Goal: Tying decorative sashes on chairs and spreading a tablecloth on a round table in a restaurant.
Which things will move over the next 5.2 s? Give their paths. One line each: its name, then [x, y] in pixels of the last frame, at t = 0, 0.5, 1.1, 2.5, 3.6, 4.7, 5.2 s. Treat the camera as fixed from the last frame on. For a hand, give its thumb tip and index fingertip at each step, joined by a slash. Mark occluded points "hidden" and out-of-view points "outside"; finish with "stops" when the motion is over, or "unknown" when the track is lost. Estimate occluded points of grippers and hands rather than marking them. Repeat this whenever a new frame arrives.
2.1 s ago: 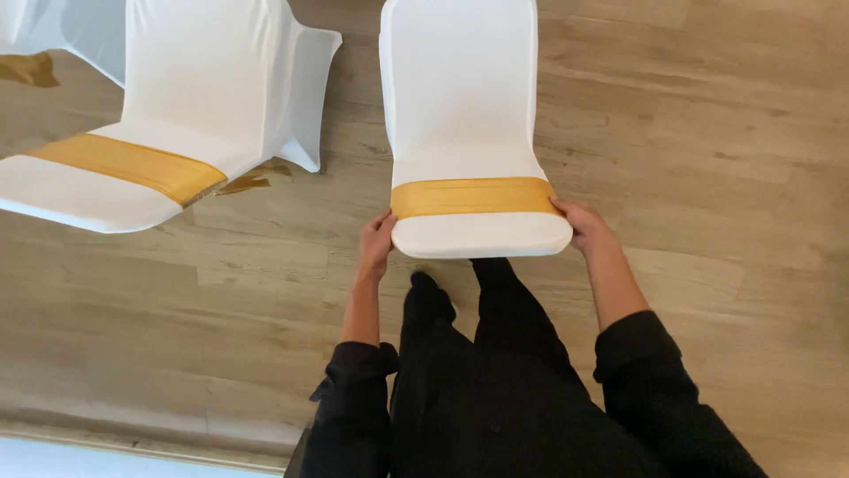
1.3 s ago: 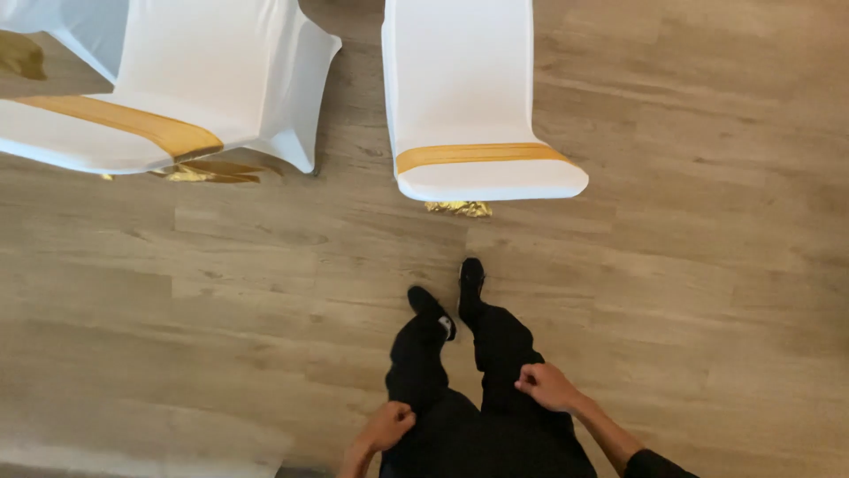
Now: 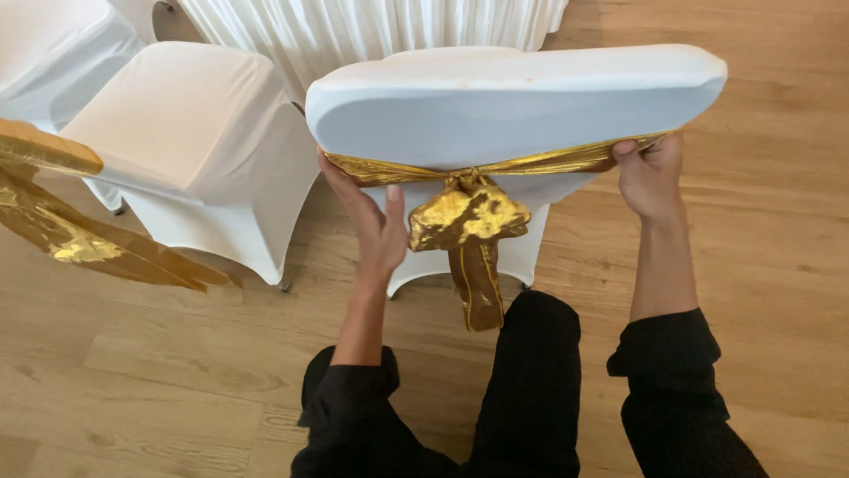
gold satin chair sash: [468, 179] [475, 169] [476, 175] [481, 183] [477, 185] [486, 188] [486, 185]
left hand: [397, 182]/[318, 146] [413, 161]/[319, 132] [373, 166]/[339, 133] [351, 185]/[342, 166] [368, 231]/[382, 221] [537, 271]/[529, 257] [517, 242]/[528, 230]
right hand: [624, 144]/[628, 102] [574, 155]/[611, 100] [584, 157]/[610, 112] [593, 192]/[623, 171] [541, 175]/[526, 171] [570, 210]/[557, 203] [577, 190]/[558, 180]

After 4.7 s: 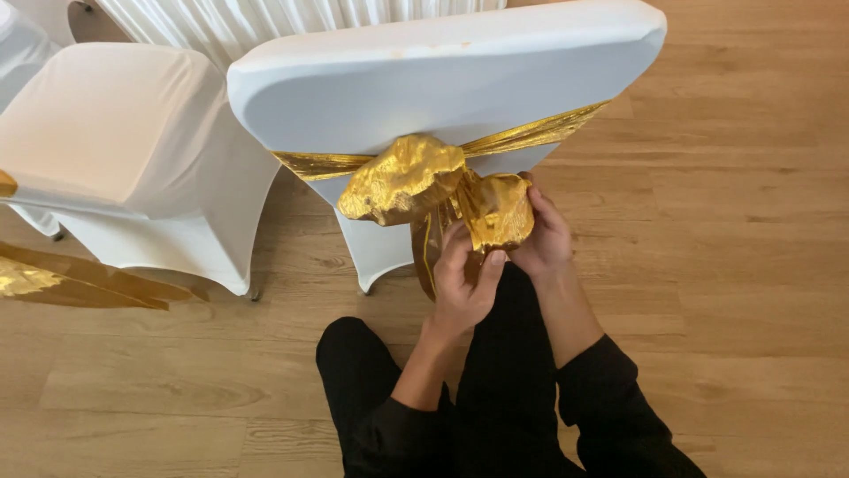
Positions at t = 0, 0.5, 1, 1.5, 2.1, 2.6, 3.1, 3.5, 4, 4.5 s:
gold satin chair sash: [448, 173] [447, 169] [447, 169] [449, 170] [439, 171] [439, 170] [447, 175] [451, 182] [446, 194] [448, 191]
left hand: [505, 249]/[497, 237] [482, 222]/[491, 209] [448, 222]/[463, 222] [470, 235]/[474, 234] [404, 282]/[402, 276] [388, 226]/[388, 220] [377, 225]/[382, 226] [383, 230]/[386, 226] [386, 238]/[384, 227] [377, 227]/[380, 219]
right hand: [533, 186]/[519, 180] [538, 165]/[519, 158] [560, 168]/[553, 158] [546, 181]/[544, 164] [464, 262]/[480, 246] [456, 246]/[463, 235] [475, 240]/[482, 231] [491, 229]/[504, 206] [504, 222]/[505, 214] [503, 231]/[509, 221]

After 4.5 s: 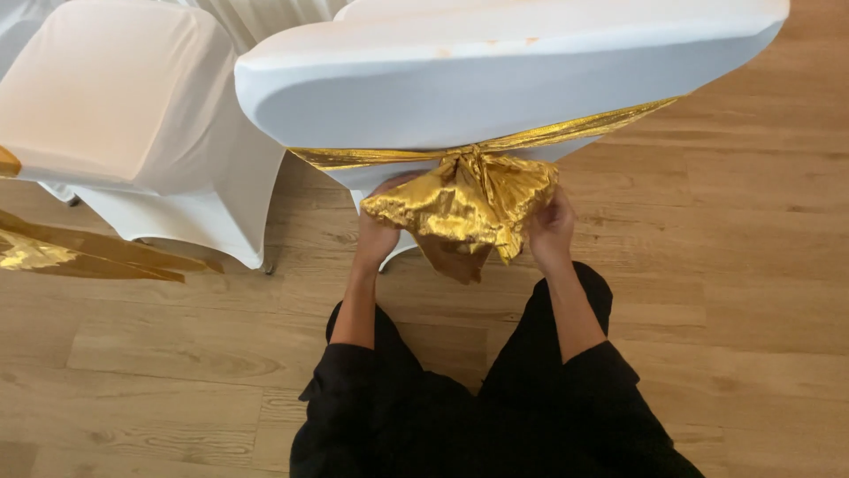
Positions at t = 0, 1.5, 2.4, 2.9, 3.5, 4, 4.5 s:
gold satin chair sash: [471, 170] [475, 157] [478, 146] [466, 154] [456, 148] stops
left hand: [394, 209]/[397, 199] [479, 229]/[473, 221] [469, 247]/[495, 224] [432, 246]/[464, 231] [289, 171]/[254, 108] [275, 170]/[249, 97] [287, 183]/[257, 94]
right hand: [528, 215]/[535, 205] [571, 153]/[584, 161] [597, 143]/[599, 122] [609, 140]/[609, 133] [664, 110]/[680, 43] [650, 106]/[697, 33] [637, 104]/[687, 43]

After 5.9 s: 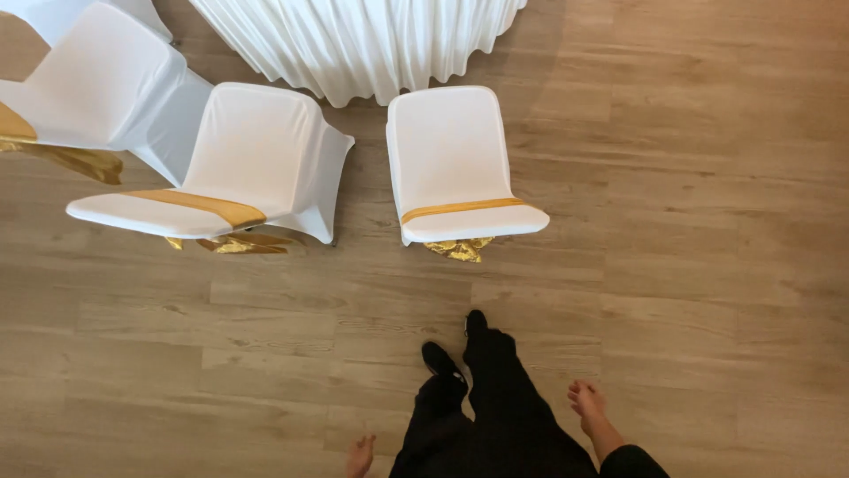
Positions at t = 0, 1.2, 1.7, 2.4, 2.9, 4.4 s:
gold satin chair sash: [462, 207] [473, 200] [475, 211] [467, 164] stops
left hand: [373, 421]/[374, 427] [411, 210]/[406, 230] [412, 223]/[386, 247] [414, 213]/[410, 235] [410, 220]/[407, 237] [415, 220]/[413, 246]
right hand: [575, 377]/[571, 380] [529, 210]/[532, 225] [528, 212]/[533, 227] [538, 206]/[544, 228] stops

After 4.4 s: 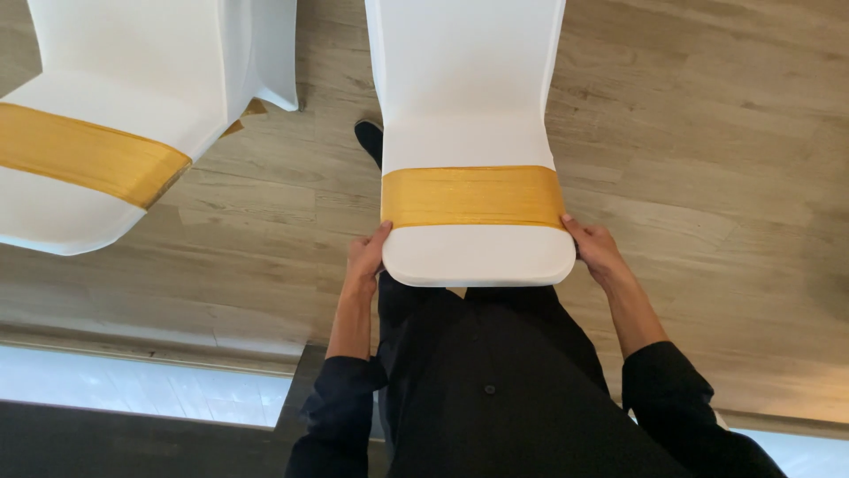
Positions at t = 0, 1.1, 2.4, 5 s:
gold satin chair sash: [471, 197] [468, 194] [449, 339] hidden
left hand: [389, 220]/[387, 237] [389, 168]/[367, 183] [386, 257]/[375, 232] outside
right hand: [560, 213]/[561, 235] [544, 160]/[562, 172] [561, 221]/[564, 213] unknown

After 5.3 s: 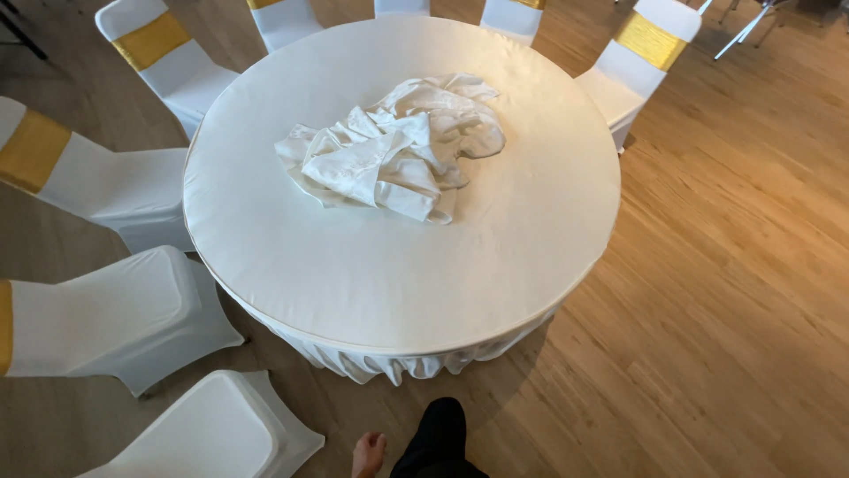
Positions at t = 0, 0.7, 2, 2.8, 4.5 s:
white damask tablecloth: [391, 146] [391, 146] [472, 183] [482, 207] [373, 115]
left hand: [383, 427]/[381, 435] [437, 229]/[430, 212] [526, 250]/[529, 257] [479, 334]/[470, 336] unknown

